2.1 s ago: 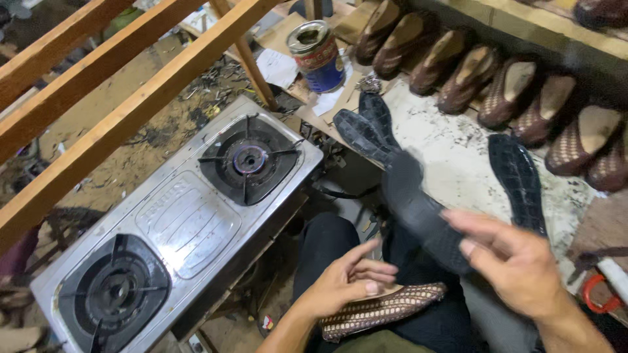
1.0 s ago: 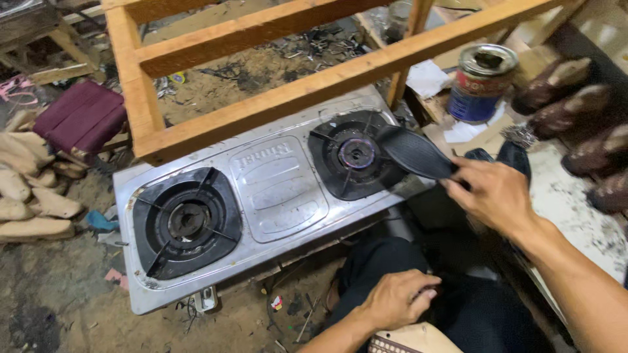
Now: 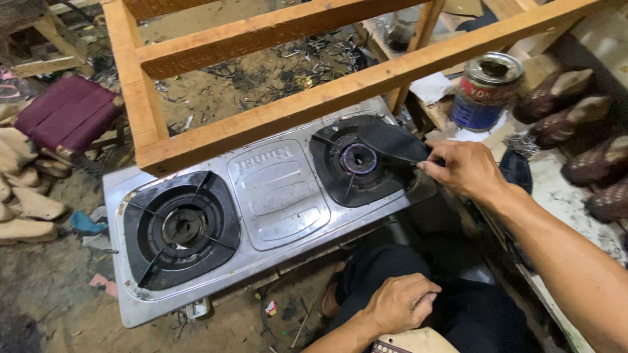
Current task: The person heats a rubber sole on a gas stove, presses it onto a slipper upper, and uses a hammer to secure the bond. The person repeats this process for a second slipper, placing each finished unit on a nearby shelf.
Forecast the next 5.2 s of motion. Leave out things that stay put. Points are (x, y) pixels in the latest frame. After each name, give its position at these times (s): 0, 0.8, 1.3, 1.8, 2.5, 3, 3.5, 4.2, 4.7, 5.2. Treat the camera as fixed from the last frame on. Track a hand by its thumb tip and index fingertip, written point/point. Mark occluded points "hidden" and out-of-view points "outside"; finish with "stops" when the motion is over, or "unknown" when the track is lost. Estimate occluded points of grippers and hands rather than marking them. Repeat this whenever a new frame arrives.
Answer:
black rubber sole: (394, 143) (322, 102) (537, 291) outside outside outside outside outside outside outside
brown woven slipper upper on a last: (412, 344) (384, 311) (403, 335) outside outside outside outside outside outside outside
left hand: (433, 299)/(436, 292) (427, 271)/(431, 262) outside outside outside outside outside outside outside outside
right hand: (422, 166)/(431, 163) (351, 129)/(346, 124) (547, 281)/(537, 268) outside outside outside outside outside outside outside

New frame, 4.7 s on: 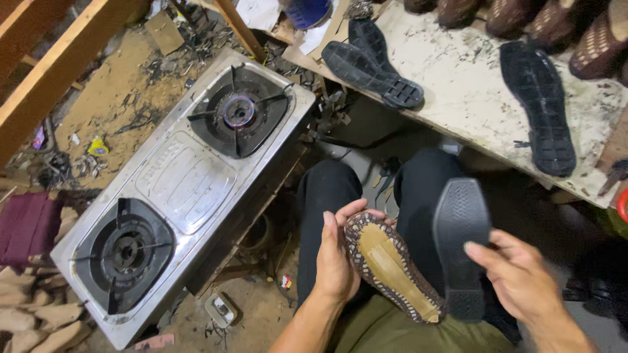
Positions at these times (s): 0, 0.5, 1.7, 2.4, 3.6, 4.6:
black rubber sole: (462, 247) (404, 282) (391, 292) (384, 304) (396, 312) (413, 252)
brown woven slipper upper on a last: (392, 269) (376, 256) (383, 265) (389, 283) (395, 295) (401, 221)
left hand: (324, 213)/(365, 203) (328, 229)/(373, 205) (367, 264)/(373, 242) (360, 289)/(365, 269) (366, 301)/(362, 287) (388, 271)/(387, 252)
right hand: (474, 249)/(463, 235) (419, 282)/(415, 280) (404, 311)/(401, 308) (387, 317)/(391, 320) (416, 322)/(422, 316) (431, 236)/(433, 220)

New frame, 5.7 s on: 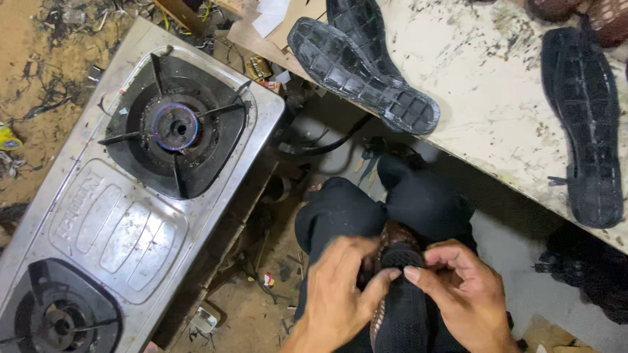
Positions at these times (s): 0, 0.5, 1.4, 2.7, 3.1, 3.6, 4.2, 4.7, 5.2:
black rubber sole: (402, 299) (411, 335) outside outside outside outside outside outside outside
brown woven slipper upper on a last: (389, 270) (397, 302) outside outside outside outside outside outside outside
left hand: (390, 274)/(374, 242) (409, 328)/(403, 263) outside outside outside outside outside outside outside
right hand: (416, 271)/(425, 262) (427, 303)/(438, 289) outside outside outside outside outside outside outside

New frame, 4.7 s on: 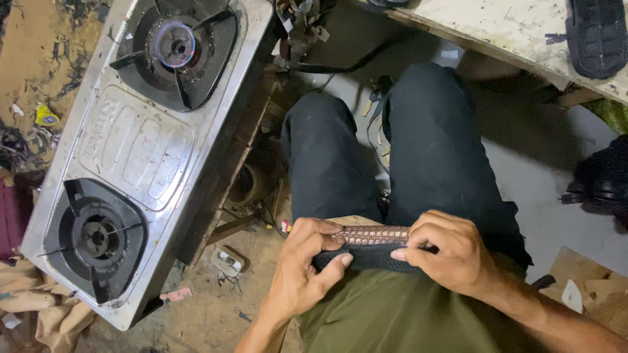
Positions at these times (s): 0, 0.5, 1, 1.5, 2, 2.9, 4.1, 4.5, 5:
black rubber sole: (373, 260) (375, 268) (393, 286) (400, 293) (393, 287) (396, 274) (375, 247) (366, 280) (374, 284)
brown woven slipper upper on a last: (371, 234) (376, 249) (395, 261) (400, 273) (392, 268) (396, 248) (376, 218) (360, 253) (379, 256)
left hand: (344, 260)/(333, 246) (367, 286)/(369, 231) (384, 298)/(390, 242) (382, 308)/(394, 254) (389, 299)/(394, 244) (370, 283)/(375, 237) (302, 211)/(302, 169) (318, 281)/(317, 262) (358, 294)/(364, 251)
right hand: (396, 254)/(416, 247) (389, 269)/(399, 251) (423, 294)/(428, 263) (421, 299)/(433, 290) (412, 294)/(410, 269) (416, 252)/(411, 229) (397, 216)/(399, 159) (398, 284)/(395, 244) (400, 291)/(403, 274)

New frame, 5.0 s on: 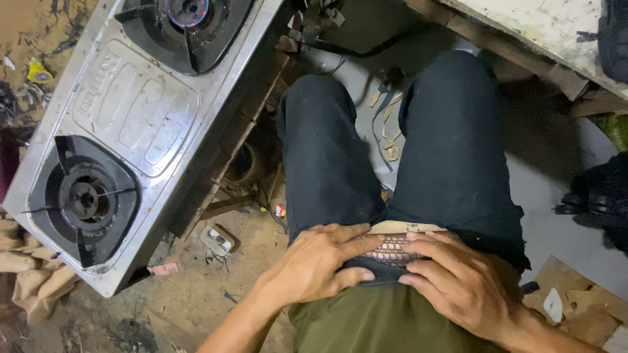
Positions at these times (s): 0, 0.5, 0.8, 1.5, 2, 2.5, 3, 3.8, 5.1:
black rubber sole: (383, 273) (390, 276) (406, 278) (435, 289) (437, 285) (388, 276) (394, 243) (427, 252) (418, 179)
brown woven slipper upper on a last: (391, 245) (386, 251) (400, 250) (430, 268) (426, 266) (391, 251) (369, 255) (395, 238) (394, 176)
hammer with white-wrapped handle: outside outside outside outside outside outside outside (505, 233) (486, 168)
left hand: (367, 280)/(377, 238) (376, 289)/(380, 257) (369, 285)/(375, 249) (425, 301)/(442, 247) (421, 299)/(429, 244) (341, 273)/(357, 225) (344, 177)/(352, 152) (396, 146)/(385, 127) (425, 175)/(388, 117)
right hand: (408, 282)/(413, 265) (401, 275)/(417, 255) (434, 283)/(436, 245) (439, 299)/(452, 291) (435, 294)/(442, 276) (449, 270)/(447, 250) outside (451, 225)/(441, 211) (433, 182)/(427, 183)

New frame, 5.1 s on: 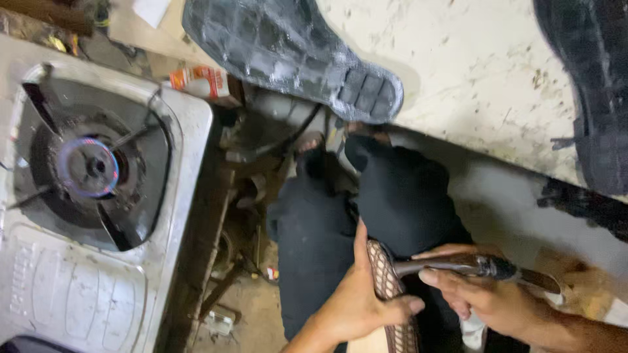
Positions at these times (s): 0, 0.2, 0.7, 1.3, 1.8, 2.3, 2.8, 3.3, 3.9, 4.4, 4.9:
black rubber sole: (410, 299) (409, 300) (408, 296) outside outside outside outside (419, 326) (398, 245) (403, 274) (394, 275)
brown woven slipper upper on a last: (385, 299) (386, 305) (386, 300) outside outside outside outside (391, 330) (375, 249) (379, 271) (371, 271)
hammer with white-wrapped handle: (479, 275) (473, 268) (473, 244) outside outside outside outside outside outside outside (482, 329)
left hand: (418, 304)/(360, 210) (416, 309)/(364, 213) (411, 315)/(357, 226) outside/(411, 328) outside outside outside outside/(432, 338) (377, 281)/(387, 257) (373, 288)/(395, 278) (367, 292)/(397, 298)
right hand: (425, 277)/(417, 265) (427, 269)/(423, 264) (417, 261)/(413, 255) outside/(445, 322) outside outside outside outside outside/(408, 343) outside/(436, 339) (431, 335)/(426, 314)

